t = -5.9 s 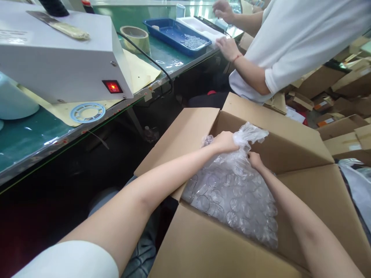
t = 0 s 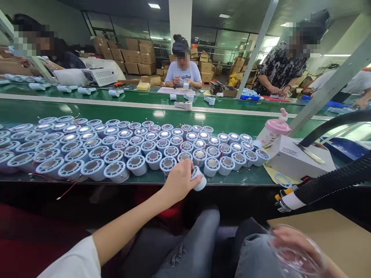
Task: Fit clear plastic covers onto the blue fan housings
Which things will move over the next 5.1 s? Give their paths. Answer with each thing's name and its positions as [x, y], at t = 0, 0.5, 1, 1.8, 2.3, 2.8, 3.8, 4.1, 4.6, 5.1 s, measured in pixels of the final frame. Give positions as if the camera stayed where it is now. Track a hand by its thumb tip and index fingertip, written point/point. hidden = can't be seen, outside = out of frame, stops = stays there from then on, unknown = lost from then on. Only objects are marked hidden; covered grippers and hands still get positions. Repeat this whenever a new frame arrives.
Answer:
clear plastic cover: hidden [253, 228] [287, 246] [273, 247] [264, 247] [255, 249] [261, 239] [257, 233] [257, 245] [251, 237]
blue fan housing: [212, 166] [212, 166] [212, 166] [212, 166] [212, 166] [212, 165] [241, 232] [240, 240] [250, 242] [248, 236]
blue fan housing: [198, 178] [189, 158] stops

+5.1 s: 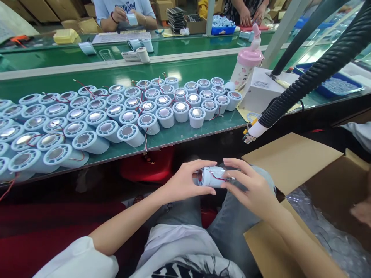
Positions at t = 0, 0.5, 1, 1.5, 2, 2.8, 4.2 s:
clear plastic cover: [216, 177] [216, 178] [217, 183] [218, 185] [219, 188] [221, 192] [218, 191]
blue fan housing: [212, 177] [212, 179] [213, 182] [214, 184] [214, 188] [217, 192] [215, 192]
left hand: [218, 196]/[217, 165] [219, 196]/[219, 167] [214, 204]/[219, 165] [215, 202]/[218, 167] [213, 214]/[219, 165] [214, 220]/[224, 172] [209, 217]/[218, 169]
right hand: [227, 181]/[225, 180] [224, 176]/[221, 185] [221, 200]/[223, 180] [221, 204]/[220, 177] [225, 204]/[224, 182] [230, 183]/[225, 181] [231, 206]/[222, 176]

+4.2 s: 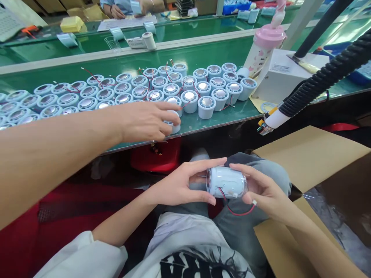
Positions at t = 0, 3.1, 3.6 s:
blue fan housing: [225, 183] [162, 123] [166, 124]
left hand: [219, 208]/[229, 160] [173, 125]/[158, 117] [172, 133]/[162, 115]

